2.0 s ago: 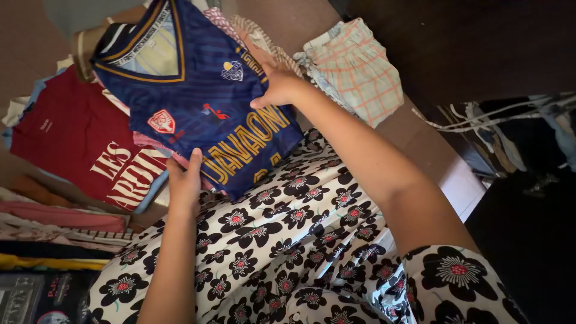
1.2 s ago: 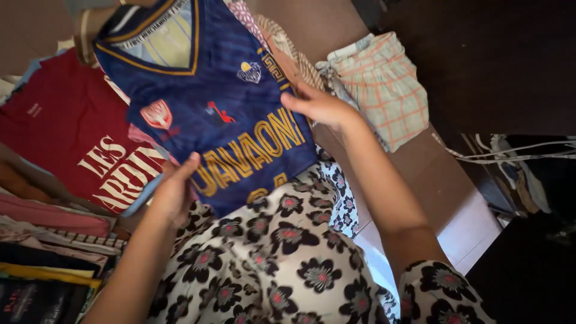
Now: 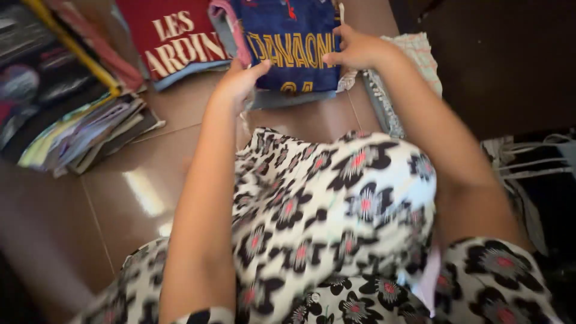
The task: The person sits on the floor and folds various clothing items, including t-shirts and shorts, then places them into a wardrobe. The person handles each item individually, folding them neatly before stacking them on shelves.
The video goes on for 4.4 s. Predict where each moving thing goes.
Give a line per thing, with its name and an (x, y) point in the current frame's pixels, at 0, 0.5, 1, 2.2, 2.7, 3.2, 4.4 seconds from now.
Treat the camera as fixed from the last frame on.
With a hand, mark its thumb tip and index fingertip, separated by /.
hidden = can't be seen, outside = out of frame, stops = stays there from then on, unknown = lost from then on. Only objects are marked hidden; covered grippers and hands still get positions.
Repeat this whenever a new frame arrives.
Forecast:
navy JAVAONI jersey bundle: (290, 31) (276, 30) (275, 31) (276, 41) (293, 90) (40, 59) (62, 120)
left hand: (270, 62)/(257, 49) (264, 74)/(236, 79) (262, 49)/(260, 50) (254, 27)/(258, 35) (225, 76)/(234, 72) outside (162, 107)/(155, 88)
right hand: (328, 61)/(338, 33) (330, 73)/(337, 55) (331, 54)/(325, 65) (328, 35)/(323, 26) (352, 64)/(337, 45) outside (240, 53)/(234, 39)

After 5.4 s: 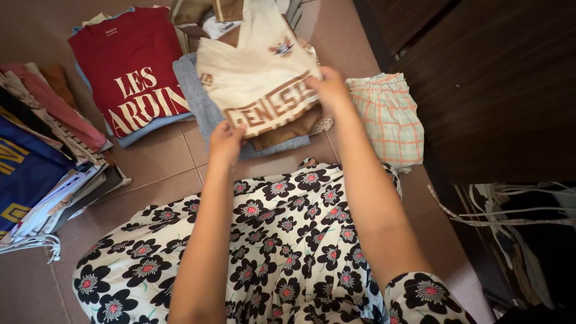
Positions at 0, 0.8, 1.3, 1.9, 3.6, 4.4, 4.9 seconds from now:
cream and brown GENESIS jersey bundle: (259, 76) (267, 84) (251, 85) (266, 78) outside (244, 89) (244, 89)
left hand: (243, 124)/(241, 120) (259, 115)/(260, 115) (217, 112)/(220, 110) (256, 104)/(264, 104) outside (223, 125)/(218, 129) (222, 131)/(194, 126)
right hand: (307, 83)/(308, 77) (307, 95)/(316, 91) (278, 98)/(281, 89) (307, 79)/(301, 82) outside (298, 127)/(292, 114) (292, 98)/(297, 77)

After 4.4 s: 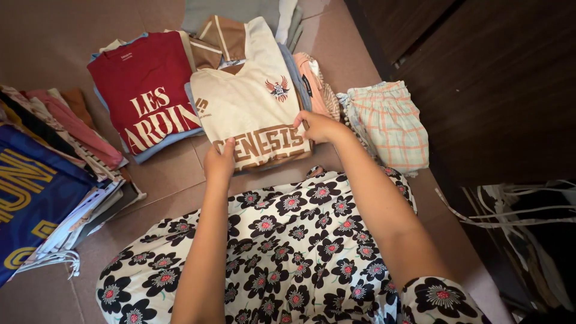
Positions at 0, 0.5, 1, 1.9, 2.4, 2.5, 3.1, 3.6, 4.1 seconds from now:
cream and brown GENESIS jersey bundle: (250, 103) (250, 104) (250, 107) (253, 109) (255, 104) (256, 106) (262, 117) (250, 120) (242, 116)
folded blue-grey shirt: (295, 76) (295, 76) (295, 76) (295, 76) (259, 162) (258, 165) (267, 182) (282, 84) (271, 85)
left hand: (232, 139)/(227, 143) (231, 145)/(204, 141) (234, 149)/(216, 141) (232, 156)/(217, 159) (232, 147)/(236, 150) (232, 145)/(231, 141) (235, 141)/(233, 136) (239, 144)/(229, 131) (247, 140)/(226, 115)
right hand: (304, 138)/(297, 125) (297, 110)/(301, 90) (267, 68)/(280, 38) (297, 131)/(318, 121) (307, 114)/(306, 108) (305, 122)/(307, 106) (302, 118)/(306, 97) (284, 129)/(281, 111) (277, 132)/(268, 112)

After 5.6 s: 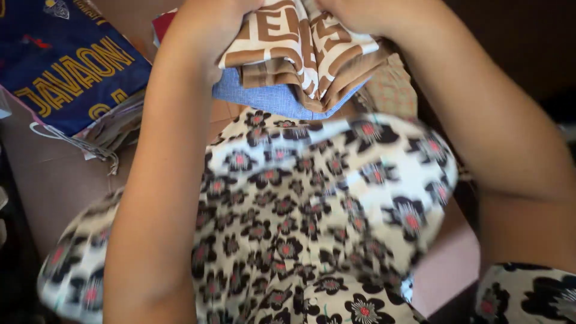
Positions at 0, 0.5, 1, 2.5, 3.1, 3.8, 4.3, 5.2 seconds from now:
folded blue-grey shirt: (270, 97) (281, 81) (266, 75) hidden hidden hidden hidden hidden
left hand: outside (286, 9)/(286, 13) outside unknown

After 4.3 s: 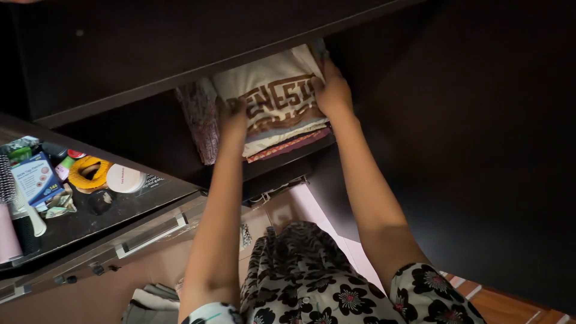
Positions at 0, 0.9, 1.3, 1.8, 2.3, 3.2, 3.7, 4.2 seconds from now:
cream and brown GENESIS jersey bundle: (272, 95) (271, 98) (285, 94) stops
left hand: (243, 98)/(218, 91) (265, 126)/(259, 106) (242, 224)/(240, 211) outside outside outside outside outside
right hand: (315, 77)/(327, 48) (300, 93)/(310, 72) (286, 165)/(282, 160) outside outside outside outside outside

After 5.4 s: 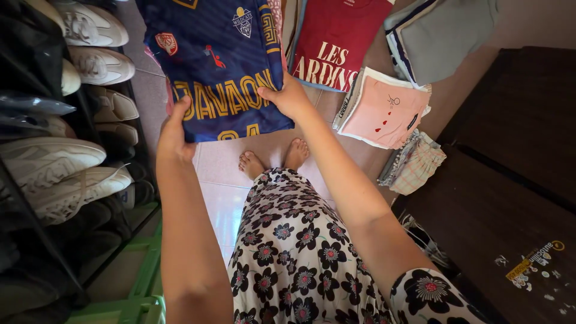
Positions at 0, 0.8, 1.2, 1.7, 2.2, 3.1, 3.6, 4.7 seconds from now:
navy JAVAONI jersey bundle: (219, 63) (406, 284) outside outside outside outside outside outside
left hand: (186, 99)/(186, 88) (375, 298)/(355, 269) outside outside outside outside outside outside
right hand: (259, 91)/(264, 71) (389, 287)/(390, 267) outside outside outside outside outside outside

